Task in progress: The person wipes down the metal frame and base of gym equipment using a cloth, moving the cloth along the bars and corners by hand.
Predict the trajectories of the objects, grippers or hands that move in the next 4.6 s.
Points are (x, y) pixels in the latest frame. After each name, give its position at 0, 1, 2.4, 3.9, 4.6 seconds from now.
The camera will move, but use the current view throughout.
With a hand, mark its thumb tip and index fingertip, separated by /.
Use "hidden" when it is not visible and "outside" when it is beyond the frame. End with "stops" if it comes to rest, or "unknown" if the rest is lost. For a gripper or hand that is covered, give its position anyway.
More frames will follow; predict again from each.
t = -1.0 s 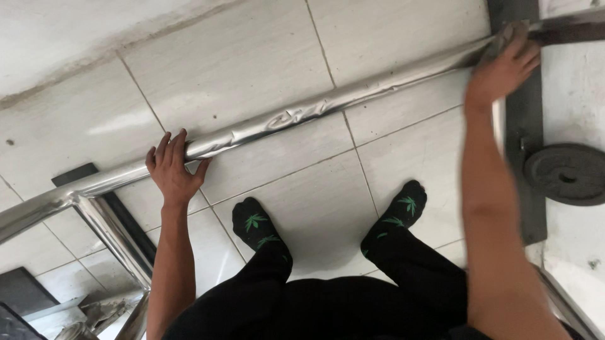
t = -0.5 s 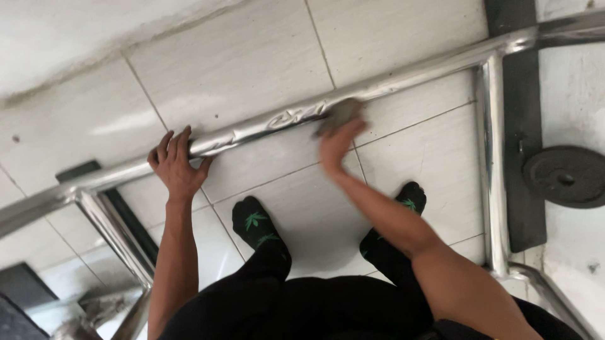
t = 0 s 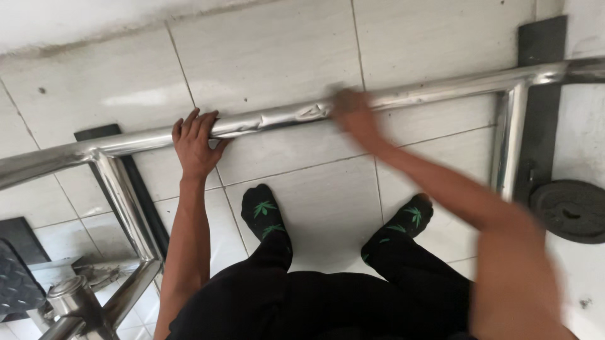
grey-green cleaning cloth: (342, 98) (219, 122) (339, 120) (248, 129) (82, 163)
left hand: (229, 139)/(214, 114) (227, 140)/(210, 115) (196, 141)/(169, 112) (220, 139)/(170, 153) (220, 141)/(169, 153)
right hand: (335, 110)/(334, 103) (234, 120)/(218, 104) (356, 126)/(323, 136) (262, 132)/(231, 133) (83, 150)/(66, 166)

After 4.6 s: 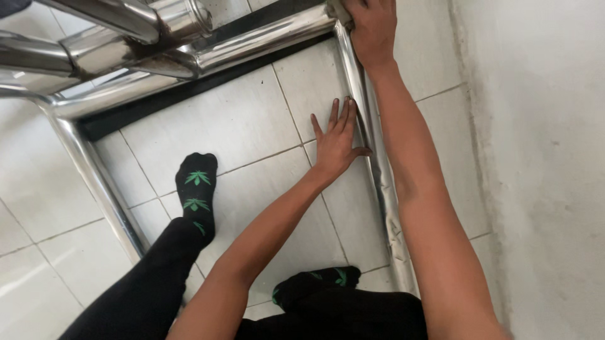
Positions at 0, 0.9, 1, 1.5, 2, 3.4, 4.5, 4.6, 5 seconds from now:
grey-green cleaning cloth: (344, 9) (408, 217) (400, 201) (357, 2) (355, 71) (380, 203) (347, 22) outside (330, 2)
left hand: (370, 158)/(351, 103) (369, 160)/(350, 104) (369, 159)/(350, 103) (318, 92)/(298, 42) (299, 82)/(281, 23) (362, 140)/(377, 134) (221, 50)/(203, 47) (212, 56)/(195, 55) (182, 63)/(168, 76)
right hand: (359, 11)/outside (415, 228)/(406, 197) (406, 209)/(399, 182) (361, 21)/outside (334, 100)/(328, 85) (356, 215)/(364, 211) (355, 43)/(354, 12) (360, 12)/outside (336, 36)/outside

